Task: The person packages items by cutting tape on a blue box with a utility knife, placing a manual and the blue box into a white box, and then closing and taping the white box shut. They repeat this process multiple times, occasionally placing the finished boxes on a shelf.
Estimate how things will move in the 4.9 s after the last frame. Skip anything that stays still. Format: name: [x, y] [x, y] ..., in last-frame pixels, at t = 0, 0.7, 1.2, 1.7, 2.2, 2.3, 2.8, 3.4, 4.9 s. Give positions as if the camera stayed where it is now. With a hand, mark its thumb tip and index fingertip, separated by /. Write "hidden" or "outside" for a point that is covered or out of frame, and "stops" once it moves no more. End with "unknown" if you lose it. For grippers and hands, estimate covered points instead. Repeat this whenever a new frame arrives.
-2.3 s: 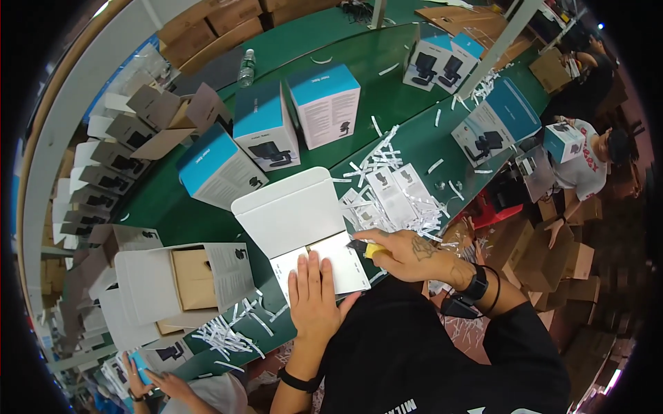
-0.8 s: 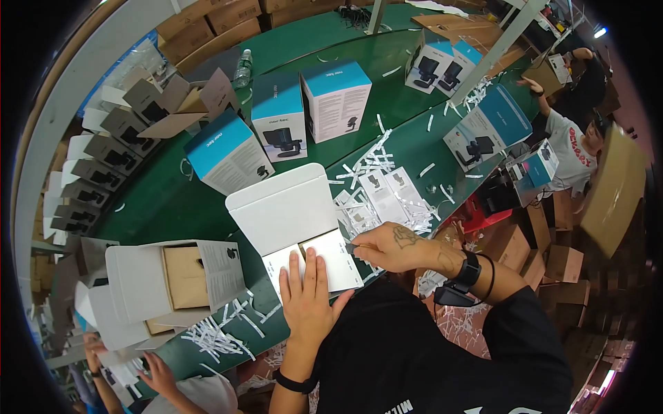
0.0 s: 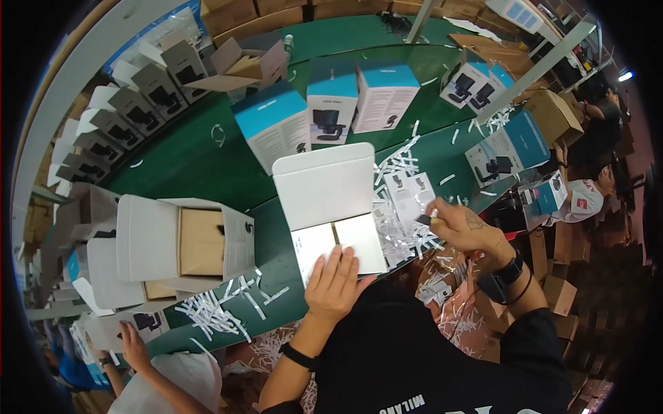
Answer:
yellow utility knife: [431, 221] [320, 248] [309, 250] [285, 267] [381, 154] [377, 166] [382, 297] [393, 307] [445, 250]
blue and white product box: [334, 233] [322, 232] [318, 229] [313, 233] [318, 235] [318, 235] [322, 260] [335, 254] [340, 250]
left hand: [367, 275]/[351, 259] [362, 277]/[352, 265] [360, 278]/[351, 267] [349, 282]/[344, 273] [355, 278]/[345, 270] [355, 283]/[344, 273] [335, 289]/[329, 269] [349, 284]/[350, 273] [358, 278]/[358, 270]
right hand: [433, 238]/[434, 227] [317, 254]/[323, 245] [303, 260]/[308, 249] [286, 278]/[290, 261] [351, 164]/[362, 130] [352, 174]/[355, 148] [380, 298]/[382, 291] [381, 293]/[380, 299] [424, 256]/[427, 256]

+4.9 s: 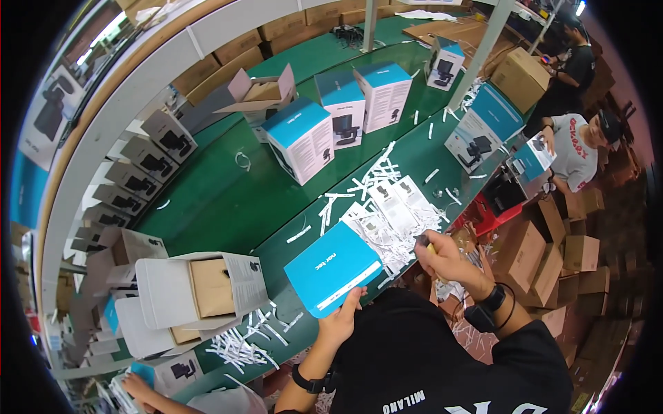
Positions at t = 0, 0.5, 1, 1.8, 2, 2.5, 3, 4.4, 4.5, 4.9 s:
yellow utility knife: [429, 246] [436, 239] [388, 261] [385, 272] [388, 276] [384, 273] hidden [362, 174] [355, 113] [347, 145]
blue and white product box: [333, 269] [333, 268] [335, 269] [323, 269] [323, 267] [319, 256] [321, 260] [285, 206] [261, 181] [218, 198]
blue and white product box: [261, 98] [261, 98] [261, 98] [261, 98] [261, 98] [261, 98] [261, 98] [261, 98] [261, 98] [320, 105]
white tape backing strip: [349, 286] [408, 275] hidden hidden hidden hidden hidden hidden hidden hidden
left hand: [354, 290]/[354, 283] [355, 288]/[360, 284] [354, 295]/[359, 294] [334, 304]/[304, 280] [334, 306]/[308, 281] [322, 303]/[320, 270] [326, 309]/[320, 280] [306, 264]/[283, 219] [285, 230]/[251, 198] [227, 197]/[200, 192]
right hand: [410, 256]/[413, 256] [421, 248]/[422, 236] [374, 285]/[359, 259] [372, 281]/[360, 264] [373, 283]/[361, 265] [370, 282]/[359, 267] [375, 282]/[362, 272] [355, 174]/[345, 174] [331, 118]/[333, 117] [298, 88]/[298, 76]

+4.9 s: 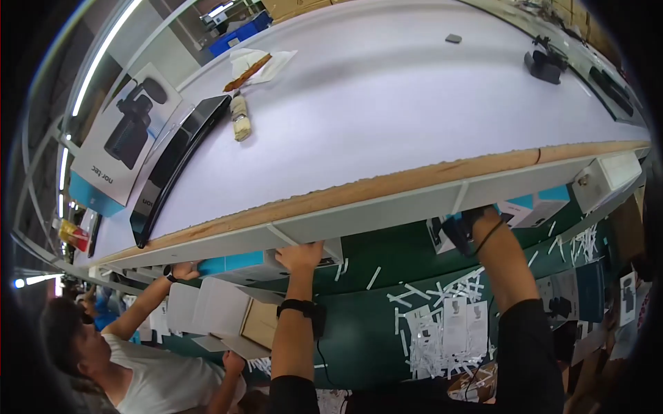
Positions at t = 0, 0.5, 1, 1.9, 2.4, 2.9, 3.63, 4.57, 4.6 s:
yellow utility knife: [446, 289] [397, 346] [339, 397] [475, 318] [471, 338] [505, 341] outside outside outside
blue and white product box: [311, 256] [301, 277] stops
blue and white product box: [443, 234] [336, 250] [364, 317] [342, 346] [340, 350] [345, 348] [316, 368] [326, 355] [326, 355]
folded paper manual: hidden hidden [427, 374] [464, 319] [471, 321] [487, 314] outside [293, 393] [294, 392]
left hand: [322, 249]/[298, 229] [393, 286]/[367, 267] [353, 349]/[355, 336] [303, 354]/[308, 334] [303, 386]/[302, 350] [297, 382]/[300, 347] outside [295, 390]/[269, 360] [294, 390]/[269, 360]
right hand: [434, 175]/[439, 159] [349, 274]/[346, 258] [319, 389]/[322, 369] [461, 326]/[470, 324] [465, 346]/[470, 343] [485, 336]/[488, 339] outside [308, 406]/[313, 405] [309, 408]/[314, 406]

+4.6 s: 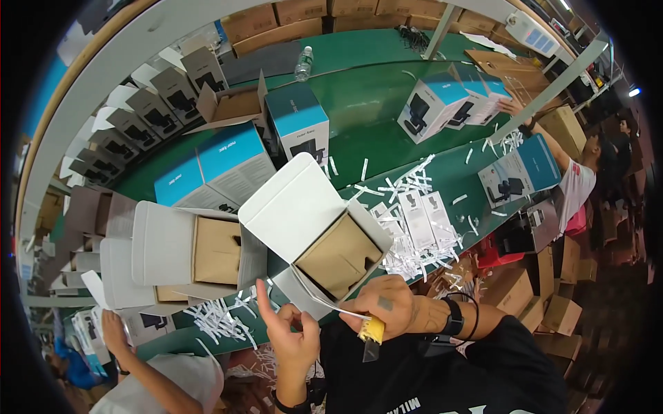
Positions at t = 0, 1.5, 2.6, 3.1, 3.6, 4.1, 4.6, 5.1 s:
yellow utility knife: [372, 333] [372, 272] [387, 244] [387, 245] [379, 262] [384, 227] [313, 262] [313, 264]
blue and white product box: [326, 249] [321, 245] hidden hidden [324, 241] [322, 244] [317, 239] [318, 236]
left hand: [303, 316]/[256, 286] [361, 291]/[340, 257] unknown
right hand: [348, 316]/[353, 308] [376, 284]/[361, 254] [392, 244]/[377, 244] [392, 242]/[380, 247] [379, 268]/[396, 261] [387, 242]/[393, 229] [313, 270]/[319, 257] [310, 274]/[313, 259]

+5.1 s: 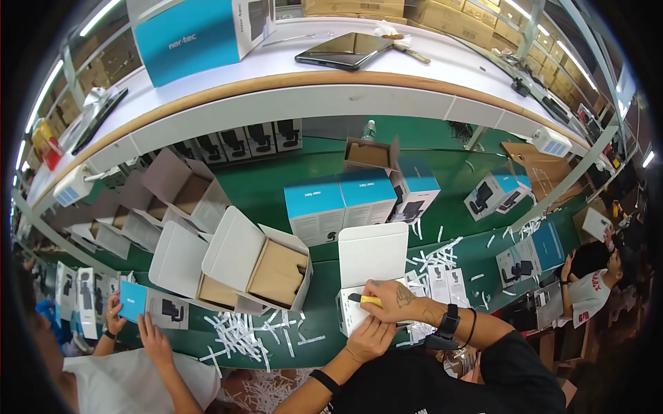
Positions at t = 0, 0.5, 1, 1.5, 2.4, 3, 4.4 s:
yellow utility knife: [368, 300] [366, 292] [360, 293] [356, 301] [401, 313] [431, 320] [418, 346]
blue and white product box: [373, 282] [373, 284] [369, 285] [369, 285] [386, 287] [376, 302] [370, 305]
white tape backing strip: hidden hidden hidden hidden hidden [400, 316] [386, 349]
left hand: [395, 330]/[392, 320] [393, 332]/[391, 322] [392, 331]/[390, 322] [391, 330]/[388, 323] [404, 327]/[397, 316] [412, 322]/[414, 317] [387, 327]/[390, 324]
right hand: [364, 307]/[368, 297] [357, 304]/[363, 295] [365, 299]/[368, 288] [358, 309]/[358, 296] [431, 249]/[426, 248] [431, 324]/[435, 327] [420, 331]/[418, 347]

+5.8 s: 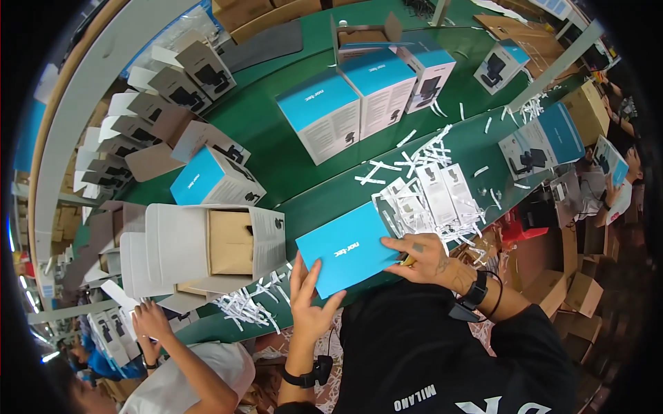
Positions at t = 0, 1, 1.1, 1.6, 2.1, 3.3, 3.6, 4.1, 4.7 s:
yellow utility knife: [407, 260] hidden hidden hidden hidden [358, 39] [321, 95] [466, 192] hidden
blue and white product box: [349, 249] [358, 239] [365, 238] [385, 241] [287, 119] [305, 18] stops
blue and white product box: [365, 39] [365, 39] [365, 39] [365, 39] [394, 63] [309, 94] [302, 100] [314, 186] [326, 255]
left hand: [343, 292]/[320, 260] [370, 283]/[364, 242] [368, 280]/[365, 238] [341, 295]/[334, 237] [309, 198]/[257, 168] [339, 104]/[315, 110] [286, 94]/[284, 92] [241, 213]/[264, 190] [295, 286]/[267, 255]
right hand: [388, 270]/[383, 239] [390, 271]/[387, 264] [386, 274]/[386, 265] [388, 281]/[386, 268] [423, 53]/[426, 35] [315, 30]/[336, 11] [302, 90]/[300, 44] [444, 197]/[446, 184] [434, 203]/[449, 193]

